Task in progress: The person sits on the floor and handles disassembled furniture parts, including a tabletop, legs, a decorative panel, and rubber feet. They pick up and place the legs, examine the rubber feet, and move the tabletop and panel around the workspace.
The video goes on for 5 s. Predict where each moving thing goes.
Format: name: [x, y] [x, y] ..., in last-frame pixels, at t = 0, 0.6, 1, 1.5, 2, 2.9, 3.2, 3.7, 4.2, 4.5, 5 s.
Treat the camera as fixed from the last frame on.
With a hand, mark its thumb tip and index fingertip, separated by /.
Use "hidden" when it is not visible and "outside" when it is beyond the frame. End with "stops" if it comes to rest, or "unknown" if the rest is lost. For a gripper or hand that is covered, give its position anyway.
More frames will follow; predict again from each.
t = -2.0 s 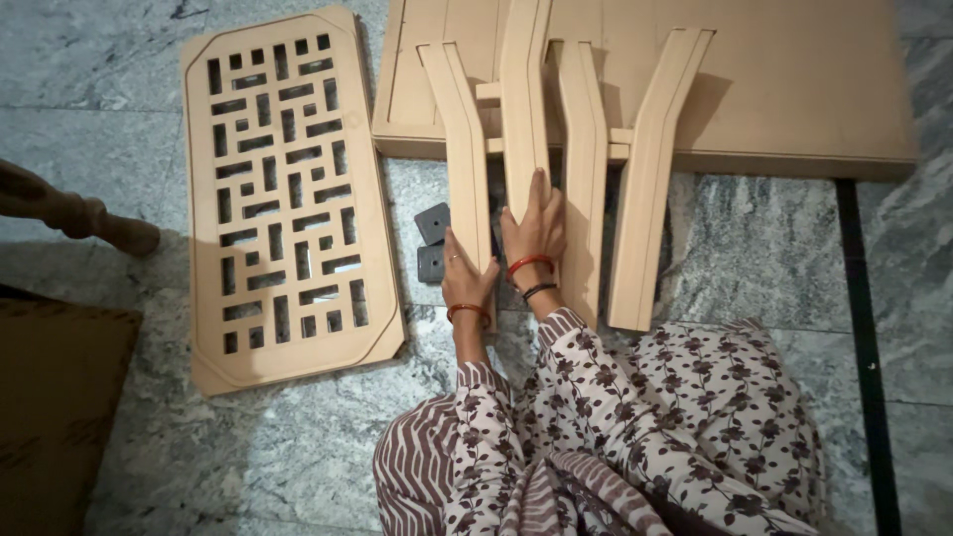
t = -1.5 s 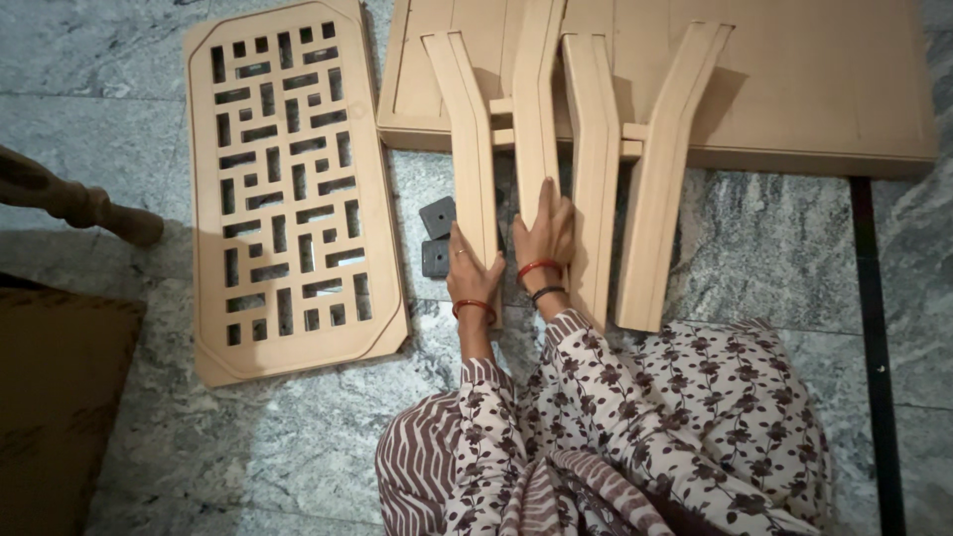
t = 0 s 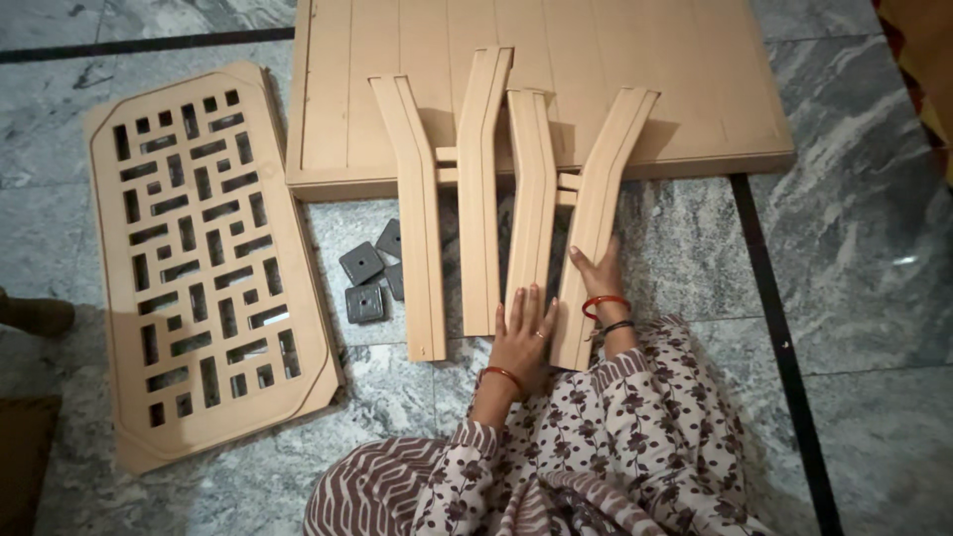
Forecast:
left hand: [549, 369]/[551, 301] [570, 327]/[567, 270] [593, 342]/[564, 273] [453, 299]/[403, 258] [449, 299]/[392, 261] [452, 277]/[404, 251] [505, 286]/[479, 250] [523, 292]/[510, 264] [527, 288]/[517, 261] [512, 306]/[498, 270] [458, 303]/[390, 279]
right hand: [573, 249]/[611, 234] [580, 223]/[617, 207] [584, 221]/[613, 200] [467, 260]/[490, 208] [467, 270]/[478, 212] [460, 277]/[473, 228] [512, 284]/[535, 237] [529, 296]/[552, 254] [535, 292]/[559, 252] [527, 302]/[548, 258] [464, 292]/[489, 246]

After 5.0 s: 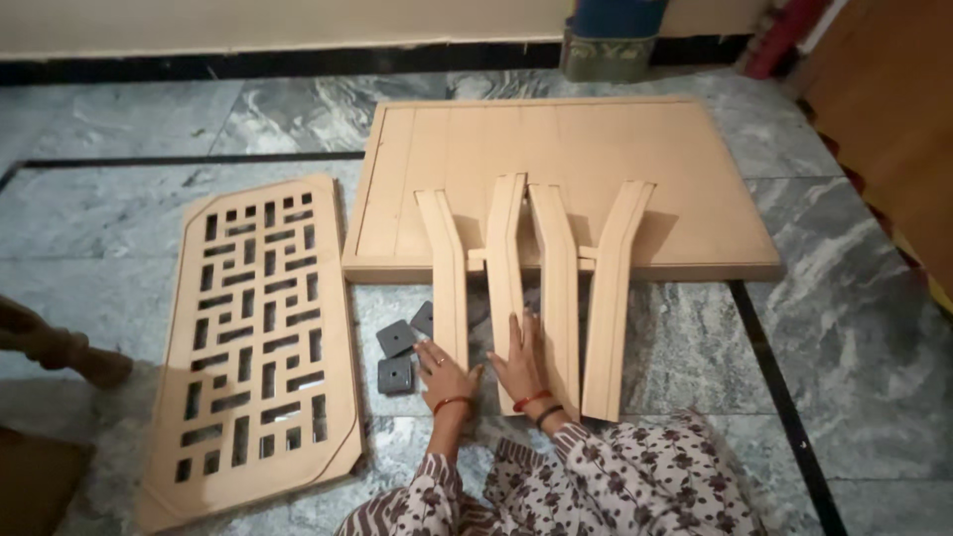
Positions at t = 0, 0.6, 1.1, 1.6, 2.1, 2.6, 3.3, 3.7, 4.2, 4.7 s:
black square rubber foot: [396, 338] [396, 338] [396, 338] [396, 338] [396, 338] [380, 330] [392, 336] [370, 334] [391, 336] [434, 299]
black square rubber foot: [396, 375] [396, 375] [391, 356] hidden hidden hidden hidden hidden hidden [409, 294]
black square rubber foot: [423, 319] [423, 319] [423, 319] [423, 319] [408, 310] [412, 313] [403, 318] [398, 320] [393, 314] [473, 278]
black square rubber foot: [421, 348] [421, 348] hidden hidden hidden [417, 353] hidden hidden hidden [486, 296]
left hand: [482, 364]/[425, 336] [473, 354]/[420, 327] [372, 344]/[361, 340] [388, 338]/[368, 335] [403, 348]/[368, 333] [409, 389]/[390, 330] [384, 361]/[391, 354] [385, 338]/[392, 322] [384, 343]/[371, 310] [412, 291]/[428, 282]
right hand: [489, 353]/[514, 312] [479, 338]/[498, 300] [398, 337]/[417, 312] [404, 330]/[423, 301] [403, 347]/[411, 302] [426, 373]/[403, 318] [404, 337]/[397, 310] [409, 332]/[394, 314] [405, 333]/[393, 299] [496, 273]/[473, 251]

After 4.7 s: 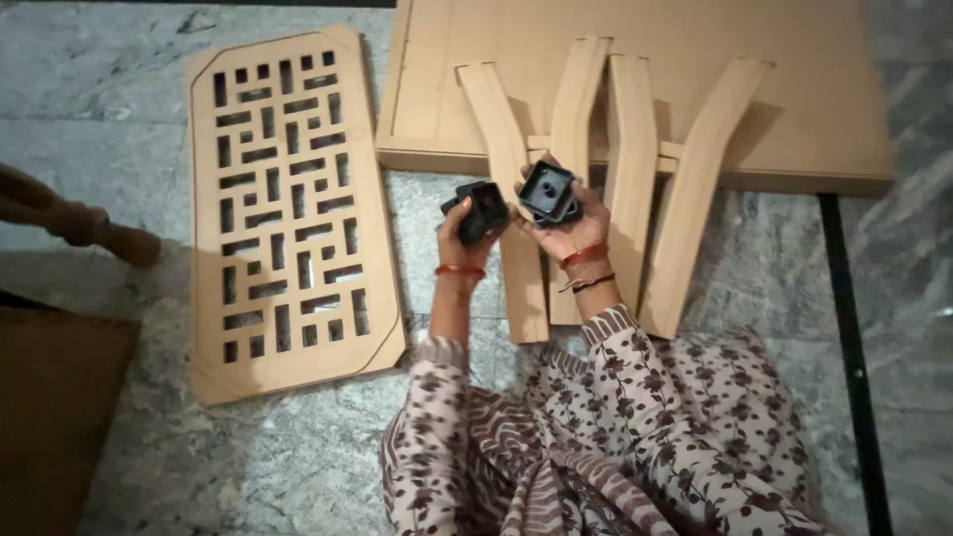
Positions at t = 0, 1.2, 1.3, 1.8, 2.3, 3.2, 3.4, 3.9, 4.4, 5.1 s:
black square rubber foot: [482, 210] [622, 251] [626, 254] [605, 240] [635, 249] [626, 262] [619, 269] [595, 260] [637, 290] [626, 292]
black square rubber foot: [457, 204] [636, 243] [639, 245] [728, 244] [694, 243] [635, 261] [627, 272] [596, 281] [609, 285] [592, 290]
black square rubber foot: [546, 191] [660, 259] [658, 258] [722, 279] [694, 280] [654, 272] [658, 277] [646, 271] [657, 255] [646, 261]
black square rubber foot: [558, 213] [673, 267] [672, 267] [719, 297] [691, 298] [659, 284] [670, 283] [659, 284] [668, 262] [662, 274]
left hand: [464, 201]/[480, 190] [640, 251]/[621, 219] [641, 252]/[626, 219] [562, 219]/[607, 203] [633, 271]/[622, 214] [618, 286]/[603, 214] [615, 304]/[606, 234] [608, 277]/[594, 230] [623, 288]/[640, 262] [595, 285]/[632, 260]
right hand: [578, 187]/[547, 157] [638, 276]/[659, 231] [640, 272]/[655, 232] [768, 261]/[714, 228] [731, 261]/[692, 230] [632, 285]/[650, 248] [636, 293]/[640, 264] [671, 249]/[640, 244] [640, 250]/[658, 235] [637, 260]/[651, 241]

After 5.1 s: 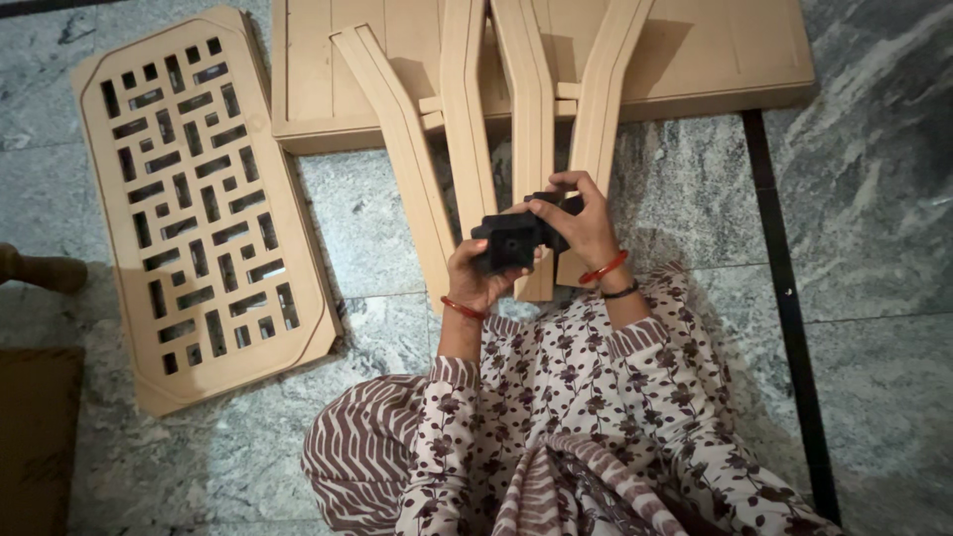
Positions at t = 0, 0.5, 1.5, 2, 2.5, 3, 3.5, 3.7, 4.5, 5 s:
black square rubber foot: [511, 243] [476, 226] [496, 231] [502, 213] [488, 235] [485, 221] [483, 219] [481, 218] [459, 236] [466, 256]
black square rubber foot: [485, 244] [455, 216] [472, 230] [488, 215] [471, 246] [469, 247] [466, 244] [465, 244] [442, 254] [453, 263]
black square rubber foot: [546, 205] [524, 189] [531, 206] [565, 207] [521, 196] [538, 210] stops
black square rubber foot: [566, 216] [590, 209] [555, 207] [595, 205] [560, 214] [564, 220] [568, 220] [565, 222] [600, 193] [606, 193]
left hand: [483, 239]/[527, 207] [444, 228]/[490, 190] [467, 222]/[512, 204] [524, 229]/[494, 183] [460, 230]/[494, 193] [456, 222]/[486, 190] [461, 222]/[479, 190] [457, 224]/[480, 191] [434, 239]/[456, 207] [452, 245]/[466, 224]
right hand: [537, 205]/[553, 183] [625, 168]/[573, 160] [551, 206]/[545, 170] [584, 209]/[580, 174] [558, 198]/[557, 177] [553, 207]/[560, 185] [570, 199]/[576, 185] [571, 201]/[574, 189] [609, 176]/[620, 168] [481, 269]/[457, 224]

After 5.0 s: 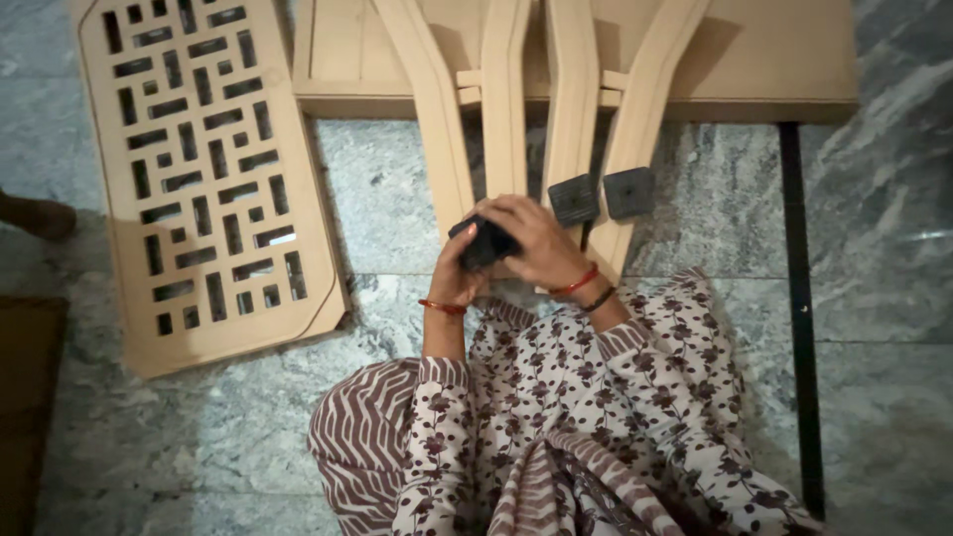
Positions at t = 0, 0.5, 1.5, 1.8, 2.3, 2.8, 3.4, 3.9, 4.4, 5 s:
black square rubber foot: [488, 238] [505, 208] [516, 203] [507, 198] [502, 206] [508, 208] [513, 203] [513, 203] [529, 197] [545, 190]
black square rubber foot: [468, 244] [441, 225] [459, 217] [462, 216] [453, 218] [451, 219] [448, 216] [487, 210] [474, 231] [454, 241]
black square rubber foot: [573, 199] [573, 199] [573, 199] [573, 199] [573, 199] [573, 199] [583, 176] [554, 173] [483, 209] [454, 208]
left hand: [469, 226]/[483, 205] [442, 211]/[427, 188] [479, 248]/[449, 197] [477, 231]/[442, 189] [440, 210]/[429, 196] [445, 213]/[426, 202] [466, 217]/[427, 186] [478, 211]/[479, 174] [489, 215]/[479, 176] [427, 214]/[446, 186]
right hand: [497, 253]/[479, 204] [506, 234]/[510, 177] [510, 227]/[498, 186] [506, 228]/[511, 194] [506, 230]/[517, 195] [517, 239]/[520, 199] [572, 209]/[581, 152] [563, 197]/[548, 161] [502, 231]/[501, 184] [526, 209]/[547, 153]

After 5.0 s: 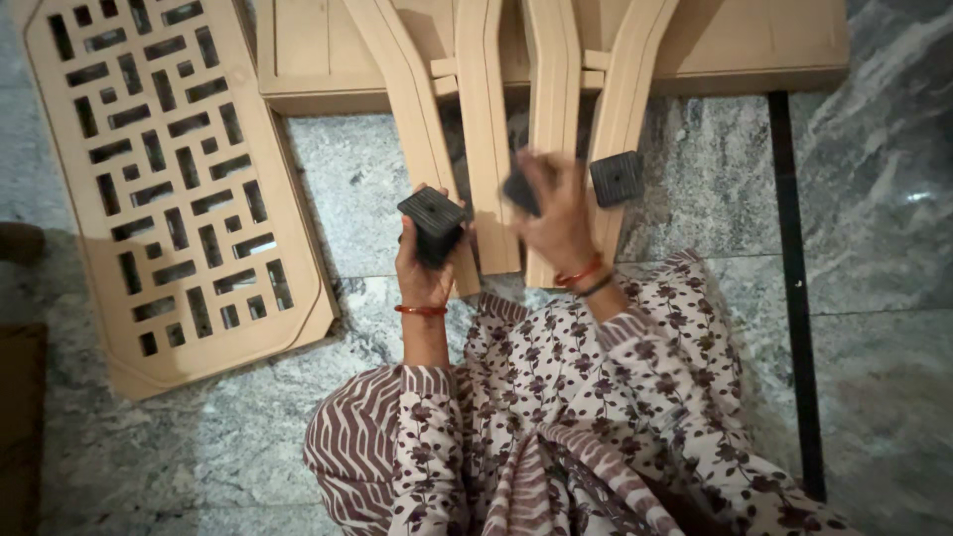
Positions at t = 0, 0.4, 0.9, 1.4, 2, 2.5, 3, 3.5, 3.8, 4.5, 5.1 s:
black square rubber foot: [523, 189] [604, 170] [600, 172] [532, 202] [469, 206] [487, 194] [493, 202] [504, 199] [503, 193] [511, 210] [503, 181]
black square rubber foot: [433, 244] [447, 244] [453, 245] [460, 252] [427, 251] [440, 243] [454, 242] [472, 238] [468, 237] [454, 217] [479, 244]
black square rubber foot: [430, 213] [455, 216] [458, 216] [459, 217] [428, 221] [430, 213] [445, 211] [470, 207] [454, 203] [464, 195] [475, 212]
black square rubber foot: [616, 179] [616, 179] [614, 165] [546, 175] hidden hidden hidden hidden hidden hidden hidden
left hand: [404, 219]/[422, 189] [434, 220]/[443, 193] [428, 218]/[453, 193] [435, 235]/[466, 191] [420, 241]/[432, 200] [423, 250]/[437, 186] [440, 242]/[466, 195] [478, 238]/[486, 196] [473, 222]/[481, 194] [487, 223]/[465, 189] [485, 245]/[500, 218]
right hand: [505, 208]/[523, 152] [595, 187]/[620, 136] [581, 178]/[617, 132] [560, 180]/[525, 164] [471, 223]/[470, 172] [475, 217]/[481, 164] [487, 216]/[490, 166] [489, 201]/[508, 169] [498, 200]/[507, 173] [505, 202]/[516, 178] [501, 178]/[512, 156]

